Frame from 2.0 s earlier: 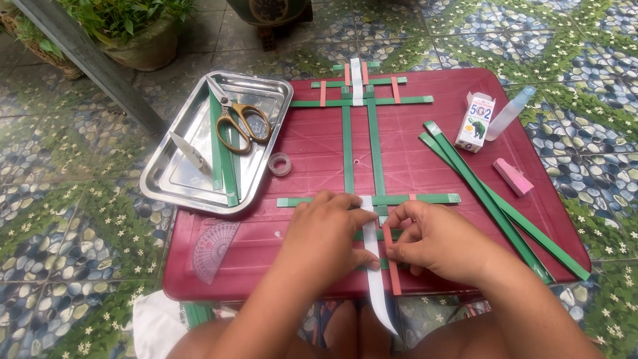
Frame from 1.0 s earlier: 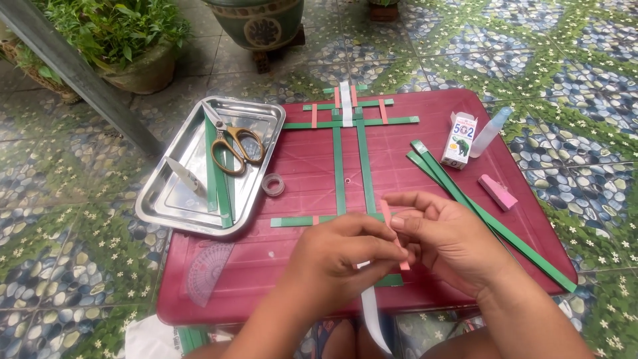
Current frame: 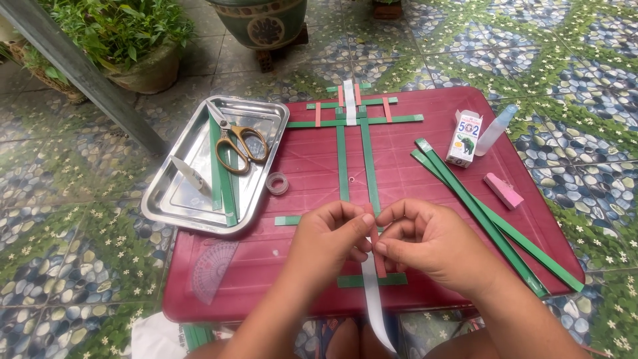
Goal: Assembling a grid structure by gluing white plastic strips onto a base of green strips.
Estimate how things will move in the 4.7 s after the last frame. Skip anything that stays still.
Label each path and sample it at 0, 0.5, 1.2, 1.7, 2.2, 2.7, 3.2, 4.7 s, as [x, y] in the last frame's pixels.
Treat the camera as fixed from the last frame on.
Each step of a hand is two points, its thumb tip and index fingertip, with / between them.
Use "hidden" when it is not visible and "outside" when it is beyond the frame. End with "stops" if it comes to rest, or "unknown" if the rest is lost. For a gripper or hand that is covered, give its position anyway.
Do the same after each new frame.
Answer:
pink plastic strip: [377, 249] [378, 244] [409, 221] [408, 213] hidden hidden hidden [315, 198]
small white glue bottle: [192, 177] [192, 177] [192, 177] [179, 167] [314, 186] [373, 230] [373, 227] [396, 220]
small cone-shaped glue cap: [176, 161] [176, 161] [176, 161] [167, 157] [302, 171] [362, 211] [358, 208] hidden
left hand: [372, 219]/[365, 227] [367, 216]/[362, 223] [329, 203]/[332, 212] [196, 157]/[165, 155] [332, 192]/[327, 182] [374, 227]/[380, 211] [370, 216]/[373, 216] [316, 197]/[299, 182]
right hand: [376, 245]/[376, 230] [376, 250]/[383, 254] [414, 208]/[404, 215] [411, 208]/[402, 216] [388, 225]/[379, 199] [369, 246]/[355, 239] [364, 234]/[358, 228] [390, 239]/[388, 221]

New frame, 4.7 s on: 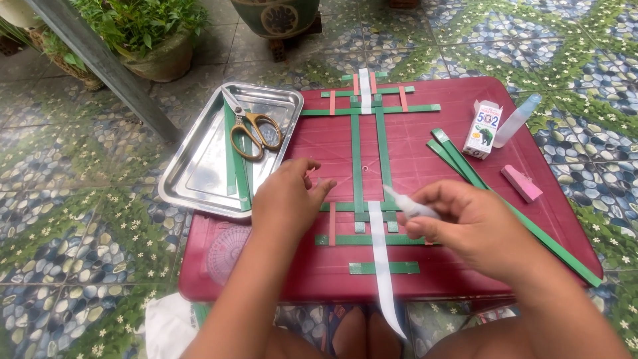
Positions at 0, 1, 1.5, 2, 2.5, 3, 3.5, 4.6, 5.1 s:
pink plastic strip: [331, 184] [338, 207] [341, 216] stops
small white glue bottle: [414, 207] [415, 222] [412, 224] [407, 227] [405, 228] stops
left hand: [333, 183]/[315, 168] [345, 222]/[345, 226] [347, 236]/[345, 236] [343, 235]/[344, 234] [346, 237]/[343, 233] [358, 277]/[345, 223] stops
right hand: [408, 227]/[405, 209] [418, 230]/[411, 228] [421, 231]/[412, 223] [416, 235]/[407, 225] [412, 236]/[404, 229] stops

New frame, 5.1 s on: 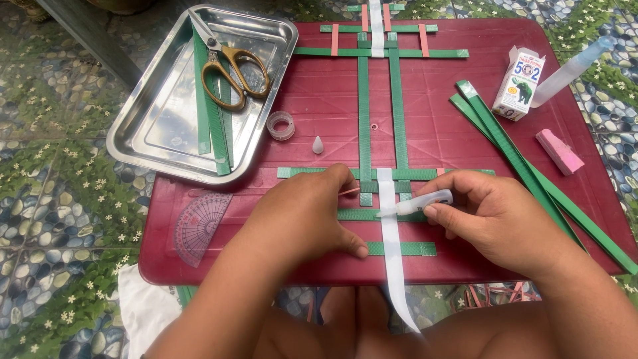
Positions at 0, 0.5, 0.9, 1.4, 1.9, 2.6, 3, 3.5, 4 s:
small white glue bottle: [421, 202] [419, 201] [419, 203] [419, 202] [417, 199] [422, 228] [422, 227] [421, 228] [421, 232]
right hand: [427, 211]/[415, 201] [427, 209]/[414, 199] [426, 211]/[414, 202] [425, 211]/[414, 202] [425, 208]/[413, 198] [429, 232]/[417, 226] [430, 233]/[416, 224] [428, 234]/[416, 226] [429, 236]/[415, 230]

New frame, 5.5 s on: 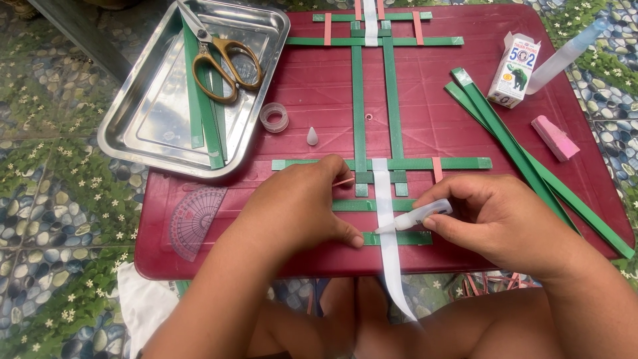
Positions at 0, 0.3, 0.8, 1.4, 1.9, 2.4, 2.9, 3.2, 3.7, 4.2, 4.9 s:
pink plastic strip: [343, 182] [343, 182] hidden hidden hidden [354, 130] [357, 131] [357, 133] [367, 159] [378, 186] [404, 216]
small white glue bottle: [418, 215] [418, 221] [455, 177] [441, 174] [485, 126] stops
left hand: [360, 251]/[343, 185] [360, 252]/[343, 185] [375, 233]/[354, 188] [428, 191]/[419, 184] [377, 149]/[377, 163] [343, 140]/[384, 155] [346, 143]/[385, 160] [345, 144]/[384, 160] [349, 150]/[384, 158] [381, 165]/[383, 136] [356, 190]/[361, 187]
right hand: [426, 220]/[413, 212] [425, 225]/[413, 219] [468, 188]/[456, 170] [423, 196]/[416, 192] [469, 132]/[482, 137] [468, 139]/[477, 134] [468, 139]/[483, 135] [468, 138]/[483, 136] [475, 150]/[506, 116] [388, 214]/[390, 175] [417, 242]/[413, 217]

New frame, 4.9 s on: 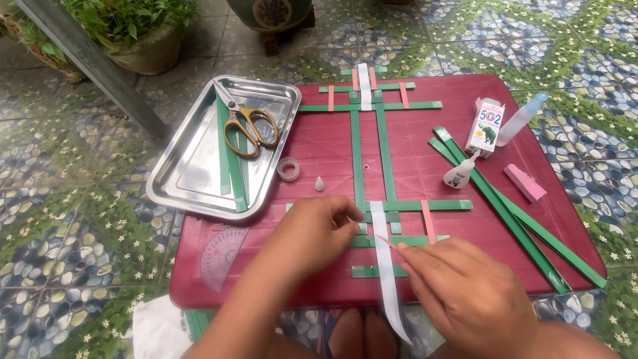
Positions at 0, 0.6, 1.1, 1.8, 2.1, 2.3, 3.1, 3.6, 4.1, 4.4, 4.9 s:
pink plastic strip: [391, 245] [377, 255] [378, 255] [372, 261] stops
left hand: [356, 226]/[360, 224] [349, 240]/[358, 235] [349, 244]/[362, 235] [352, 246]/[361, 237] [361, 248]/[361, 237] [359, 247]/[361, 237] [361, 247]/[362, 236] [362, 247]/[361, 236] [364, 246]/[361, 235] [363, 246]/[361, 237] [367, 241]/[359, 236]
right hand: [402, 266]/[398, 246] [383, 272]/[377, 254] [384, 275]/[377, 256] [374, 282]/[370, 265] [374, 286]/[371, 268] [373, 287]/[371, 271] [372, 291]/[371, 276] stops

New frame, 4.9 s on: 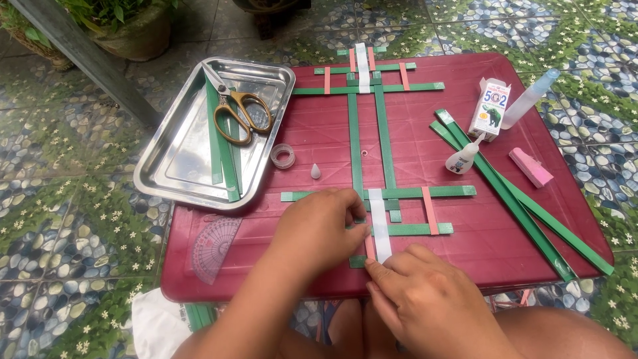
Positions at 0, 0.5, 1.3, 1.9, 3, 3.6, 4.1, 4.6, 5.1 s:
left hand: [365, 228]/[358, 223] [365, 228]/[358, 224] [367, 228]/[359, 221] [368, 228]/[358, 221] [369, 227]/[359, 220] [368, 226]/[360, 221] [370, 226]/[360, 220] [357, 215]/[359, 217] [348, 241]/[365, 239]
right hand: [371, 281]/[370, 268] [370, 283]/[369, 269] [368, 286]/[372, 278] [371, 287]/[372, 277] [374, 287]/[377, 280] [396, 279]/[378, 259] [395, 285]/[375, 265] [395, 285]/[378, 266] [394, 284]/[387, 272]

